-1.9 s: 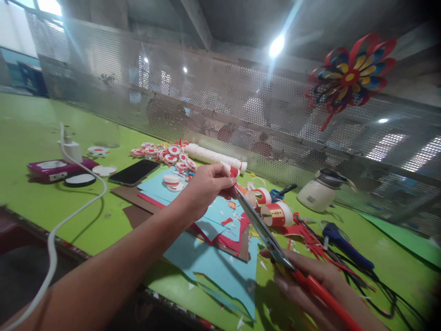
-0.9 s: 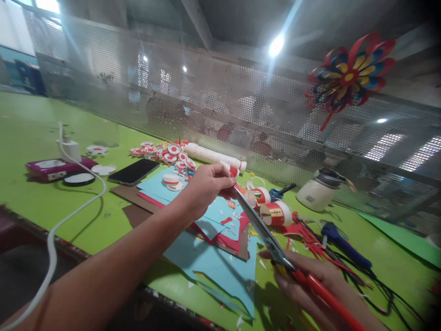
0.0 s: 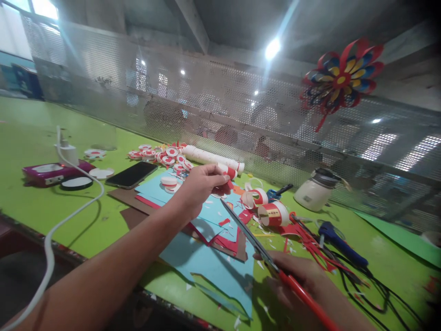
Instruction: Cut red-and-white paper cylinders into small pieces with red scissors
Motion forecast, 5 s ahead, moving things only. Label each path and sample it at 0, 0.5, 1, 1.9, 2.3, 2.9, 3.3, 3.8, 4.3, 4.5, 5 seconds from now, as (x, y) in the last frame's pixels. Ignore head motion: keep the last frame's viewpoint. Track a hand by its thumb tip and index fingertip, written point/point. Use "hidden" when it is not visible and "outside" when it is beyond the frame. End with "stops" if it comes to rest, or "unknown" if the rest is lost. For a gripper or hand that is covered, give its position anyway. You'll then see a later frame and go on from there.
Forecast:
large scissors with red and yellow handles: (276, 268) (267, 253) (259, 258) (272, 270) stops
small red paper piece: (228, 182) (233, 185) (243, 200) (247, 205) (252, 218) (253, 213) (250, 210) (224, 196) hidden hidden hidden
left hand: (232, 178)/(226, 182) (237, 180)/(232, 184) (248, 194)/(240, 193) (250, 209)/(245, 212) (257, 229)/(252, 229) (249, 210)/(246, 213) (251, 213)/(245, 216) (228, 201)/(223, 203) (219, 192)/(212, 195) (214, 190)/(208, 193) (210, 199)/(207, 200)
right hand: (267, 282)/(259, 286) (259, 255)/(251, 253) (258, 259)/(257, 251) (272, 233)/(263, 226) (259, 216)/(259, 228) (261, 215)/(258, 219) (259, 210)/(250, 209) (252, 232)/(252, 236) (253, 229)/(252, 234) (253, 228)/(252, 234) (275, 267)/(267, 257)

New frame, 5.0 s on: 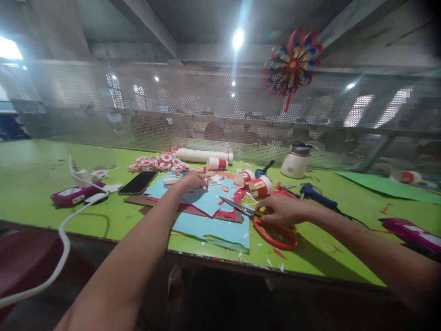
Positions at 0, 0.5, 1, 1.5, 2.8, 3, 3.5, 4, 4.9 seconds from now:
large scissors with red and yellow handles: (257, 218) (257, 216) (263, 206) (266, 206) (268, 195) (270, 193) (258, 177) (262, 179) (263, 181)
small red-and-white paper strip: hidden hidden hidden hidden (229, 175) (228, 173) (241, 180) (246, 184) (248, 189)
left hand: (208, 186)/(206, 187) (211, 184)/(210, 185) (213, 190)/(214, 190) (224, 199)/(221, 199) (231, 177)/(231, 182) (230, 173)/(229, 174) (238, 183)/(239, 180) (248, 188)/(246, 188) (247, 191)/(245, 194)
right hand: (263, 219)/(258, 216) (272, 227)/(253, 212) (269, 213)/(262, 202) (268, 208)/(263, 199) (269, 207)/(262, 191) (266, 204)/(261, 188) (245, 184)/(249, 173) (252, 188)/(248, 177) (249, 192)/(249, 178)

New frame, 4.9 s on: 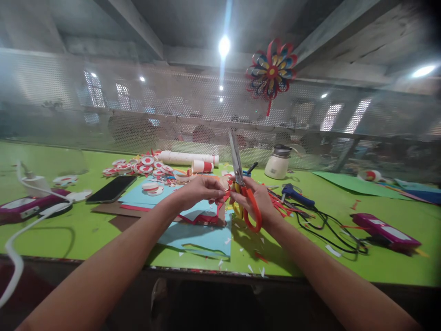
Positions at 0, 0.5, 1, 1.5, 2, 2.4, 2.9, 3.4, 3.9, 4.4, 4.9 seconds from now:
large scissors with red and yellow handles: (241, 184) (241, 187) (239, 191) (233, 198) (232, 198) (231, 197) (233, 197) (232, 197) (228, 203) stops
small red-and-white paper strip: (228, 192) (227, 189) (211, 167) (205, 164) (204, 166) (205, 167) (206, 170) (199, 164) (190, 159) (195, 158) (195, 157)
left hand: (227, 194)/(226, 198) (227, 192)/(225, 194) (213, 170)/(210, 173) (207, 168)/(204, 171) (207, 170)/(204, 170) (206, 169)/(203, 170) (208, 171)/(204, 171) (200, 165)/(195, 165) (192, 158)/(188, 160) stops
right hand: (230, 195)/(229, 181) (229, 195)/(229, 181) (230, 196)/(226, 185) (223, 198)/(220, 202) (221, 198)/(225, 208) (220, 199)/(224, 209) (222, 196)/(224, 205) (223, 202)/(223, 202) (218, 204)/(220, 209) (218, 205)/(218, 203) (219, 205)/(217, 203)

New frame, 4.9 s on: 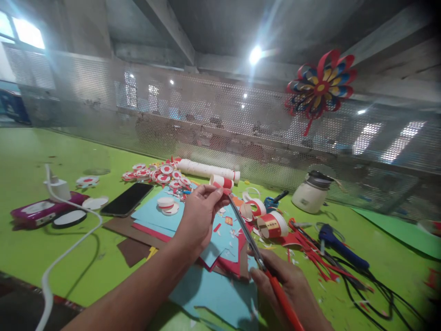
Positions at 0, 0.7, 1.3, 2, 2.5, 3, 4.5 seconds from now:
right hand: (253, 267)/(246, 256) (251, 268)/(247, 262) (251, 269)/(244, 263) (249, 267)/(243, 255) (254, 270)/(244, 269) (254, 273)/(248, 279) (255, 268)/(246, 267)

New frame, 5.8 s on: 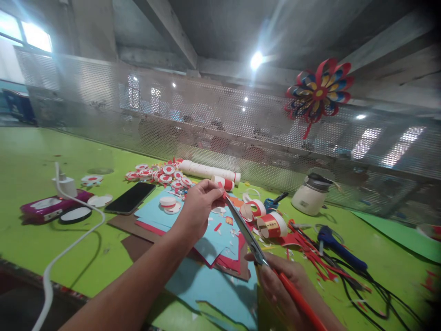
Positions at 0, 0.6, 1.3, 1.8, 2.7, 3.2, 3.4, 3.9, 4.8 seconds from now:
right hand: (259, 264)/(247, 270) (256, 266)/(251, 278) (257, 266)/(246, 263) (258, 262)/(248, 267) (257, 262)/(249, 267) (256, 264)/(246, 262) (255, 265)/(244, 257) (260, 265)/(248, 264) (260, 269)/(253, 276)

